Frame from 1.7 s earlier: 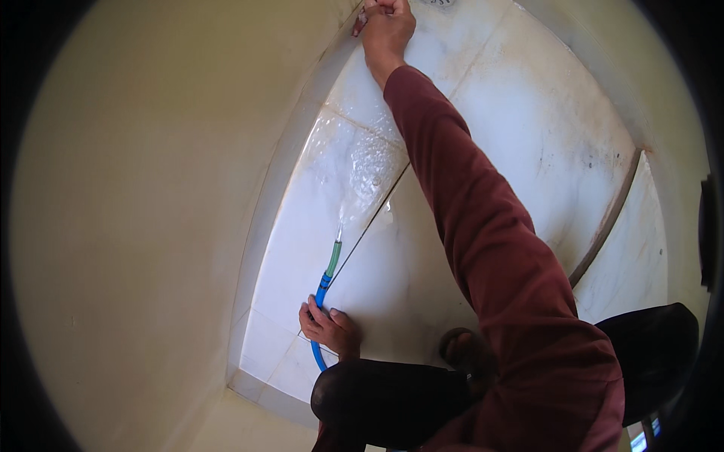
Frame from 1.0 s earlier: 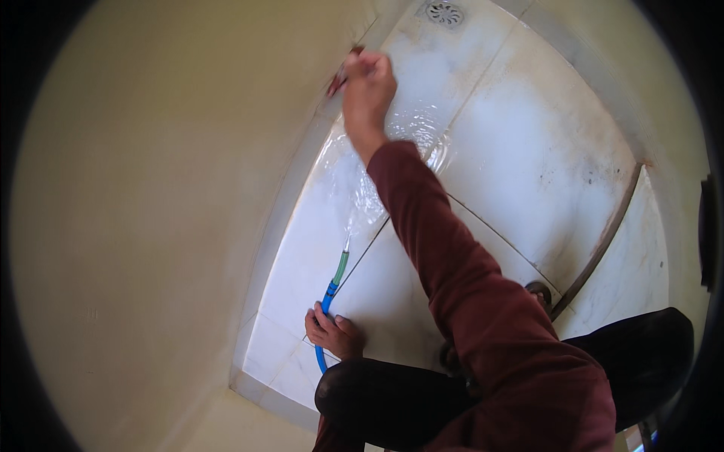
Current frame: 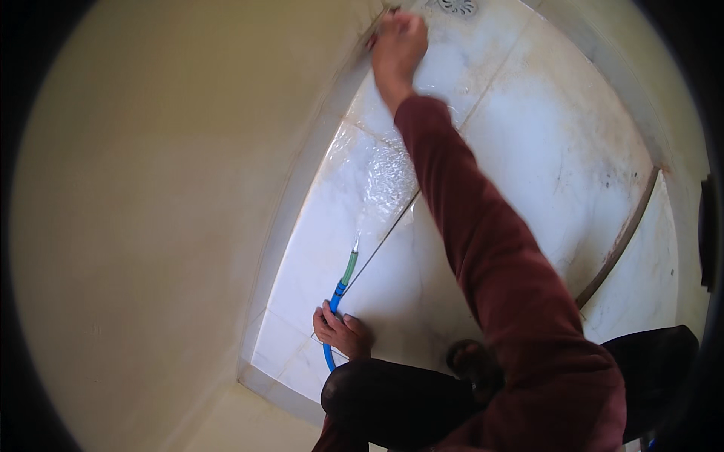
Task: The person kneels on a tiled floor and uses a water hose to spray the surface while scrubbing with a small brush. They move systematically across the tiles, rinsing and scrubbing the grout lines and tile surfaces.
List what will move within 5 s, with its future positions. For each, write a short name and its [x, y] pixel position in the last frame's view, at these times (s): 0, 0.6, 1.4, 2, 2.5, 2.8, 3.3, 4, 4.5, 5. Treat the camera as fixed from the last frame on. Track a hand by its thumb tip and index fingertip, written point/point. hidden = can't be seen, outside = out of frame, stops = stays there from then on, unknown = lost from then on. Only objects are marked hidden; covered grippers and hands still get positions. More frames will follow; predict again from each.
small reddish scrub brush: [379, 29] [373, 36] [303, 170] [332, 123] [326, 125] [323, 123] [328, 139] [396, 142] [392, 124] [363, 128]
right hand: [378, 23]/[382, 25] [365, 40]/[371, 41] [313, 150]/[316, 149] [338, 105]/[336, 101] [335, 112]/[335, 110] [335, 113]/[334, 111] [328, 128]/[330, 126] [417, 163]/[398, 143] [409, 152]/[393, 132] [378, 148]/[365, 127]

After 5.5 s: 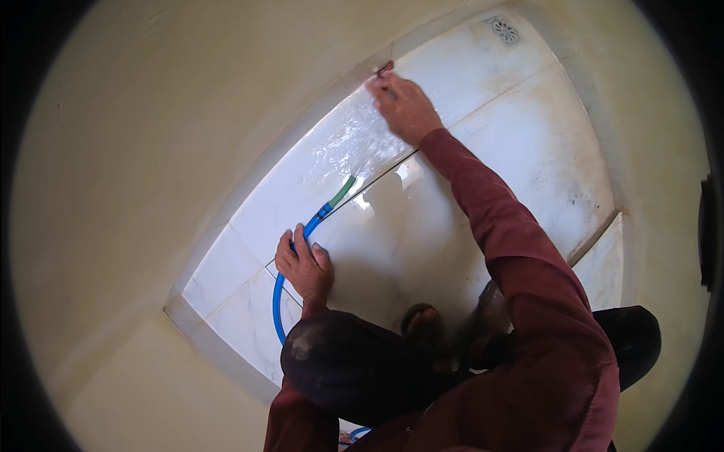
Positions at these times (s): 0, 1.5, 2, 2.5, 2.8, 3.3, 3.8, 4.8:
small reddish scrub brush: [382, 71] [410, 74] [466, 103] [487, 90] [486, 75] [514, 55] [419, 114] [389, 172]
right hand: [378, 105]/[373, 87] [415, 86]/[409, 82] [479, 104]/[476, 104] [499, 99]/[495, 96] [497, 85]/[495, 83] [506, 65]/[504, 63] [428, 129]/[416, 124] [404, 172]/[391, 171]

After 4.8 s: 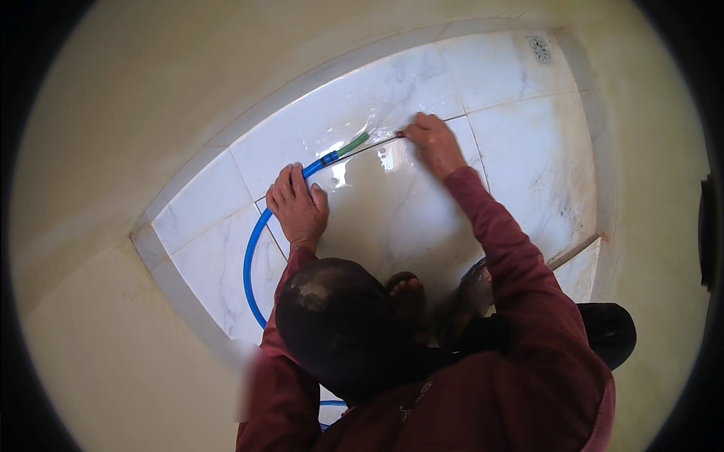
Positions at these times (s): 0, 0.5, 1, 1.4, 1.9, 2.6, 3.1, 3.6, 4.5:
blue hose with green nozzle: [305, 173] [270, 212] [260, 234] [258, 230] [259, 226] [258, 232] [253, 238] [251, 243] [258, 232]
small reddish scrub brush: [405, 134] [353, 93] [279, 118] [237, 160] [376, 54] [280, 99] [247, 116] [212, 147] [256, 113]
left hand: [317, 186]/[300, 163] [316, 186]/[308, 163] [300, 193]/[286, 173] [301, 188]/[287, 171] [296, 190]/[283, 168] [299, 191]/[285, 176] [296, 196]/[279, 178] [295, 194]/[280, 175] [298, 200]/[282, 178]
right hand: [419, 139]/[408, 134] [365, 98]/[359, 96] [292, 125]/[278, 117] [258, 155]/[248, 154] [380, 53]/[390, 54] [277, 101]/[282, 101] [273, 96]/[282, 99] [222, 138]/[231, 135] [264, 107]/[274, 107]

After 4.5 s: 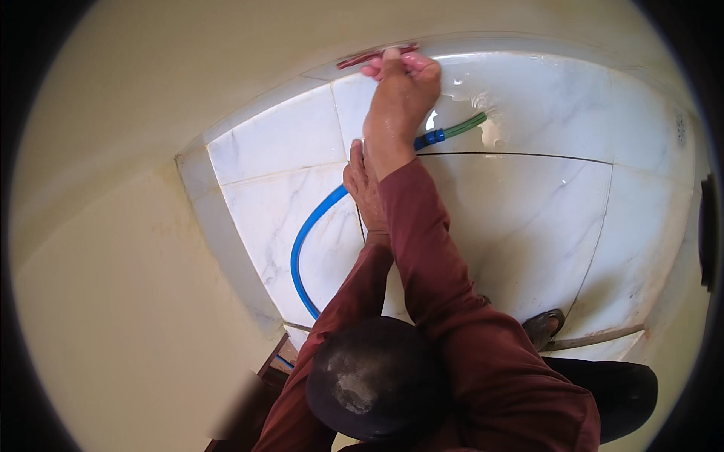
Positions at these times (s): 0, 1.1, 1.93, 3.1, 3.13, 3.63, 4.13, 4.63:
blue hose with green nozzle: [334, 198] [343, 210] [296, 204] [301, 209] [303, 205] [305, 202] stops
small reddish scrub brush: [376, 55] [597, 150] [483, 36] [313, 83] [321, 81] [308, 83] stops
left hand: [393, 175]/[382, 143] [441, 122]/[430, 107] [353, 161]/[347, 143] [353, 166]/[339, 162] [352, 165]/[338, 162] [354, 169]/[341, 166] [361, 166]/[347, 156] [363, 170]/[353, 159]
right hand: [389, 51]/[403, 56] [599, 149]/[600, 150] [492, 37]/[500, 41] [323, 78]/[328, 78] [332, 74]/[336, 76] [321, 73]/[322, 77] [317, 72]/[321, 71] [326, 73]/[332, 70]

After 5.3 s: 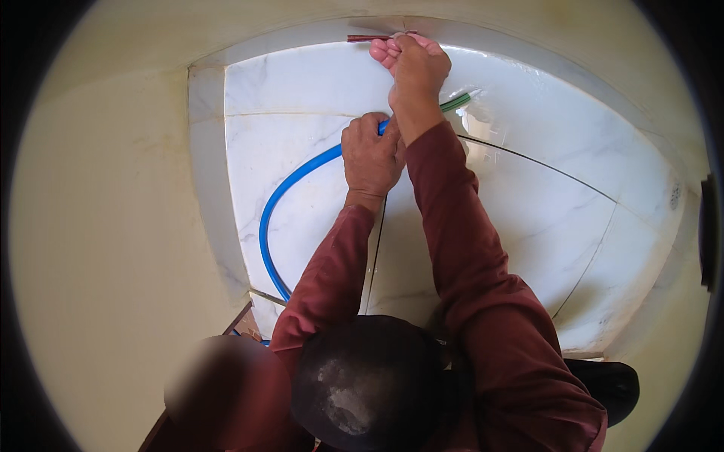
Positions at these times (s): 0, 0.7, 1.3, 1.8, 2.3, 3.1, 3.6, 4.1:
blue hose with green nozzle: [325, 157] [282, 178] stops
small reddish scrub brush: [374, 37] [487, 124] [382, 64] [341, 26] [413, 20] [388, 32] [398, 20] [406, 30]
left hand: [401, 134]/[401, 118] [489, 167]/[482, 123] [375, 59]/[380, 55] [385, 23]/[344, 24] [444, 30]/[401, 15] [431, 34]/[398, 28] [445, 38]/[401, 19] [441, 37]/[402, 22]
right hand: [399, 34]/[398, 36] [491, 127]/[488, 121] [545, 142]/[550, 122] [545, 151]/[549, 129] stops

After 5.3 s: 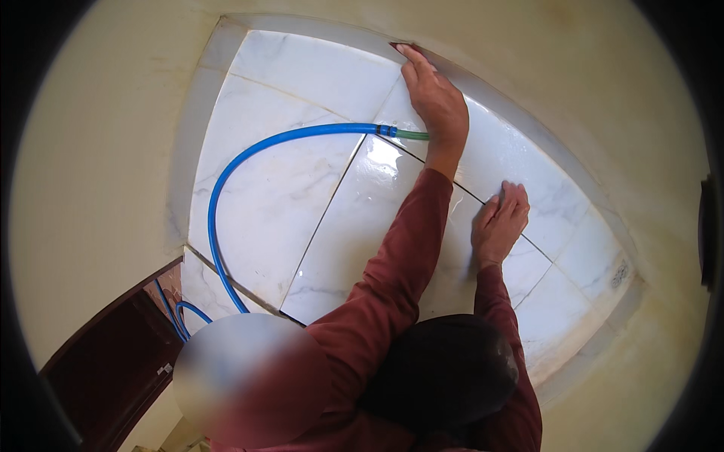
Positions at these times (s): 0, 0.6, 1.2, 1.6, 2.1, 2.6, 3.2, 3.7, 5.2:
small reddish scrub brush: [404, 49] [410, 67] [399, 61] [388, 50] [415, 54] [387, 55] [402, 60] [434, 61] [485, 188]
left hand: [434, 68]/[401, 43] [428, 85]/[408, 58] [420, 79]/[400, 60] [415, 64]/[385, 43] [437, 78]/[410, 44] [414, 72]/[383, 48] [426, 66]/[394, 51] [457, 81]/[427, 49] [380, 75]/[383, 60]

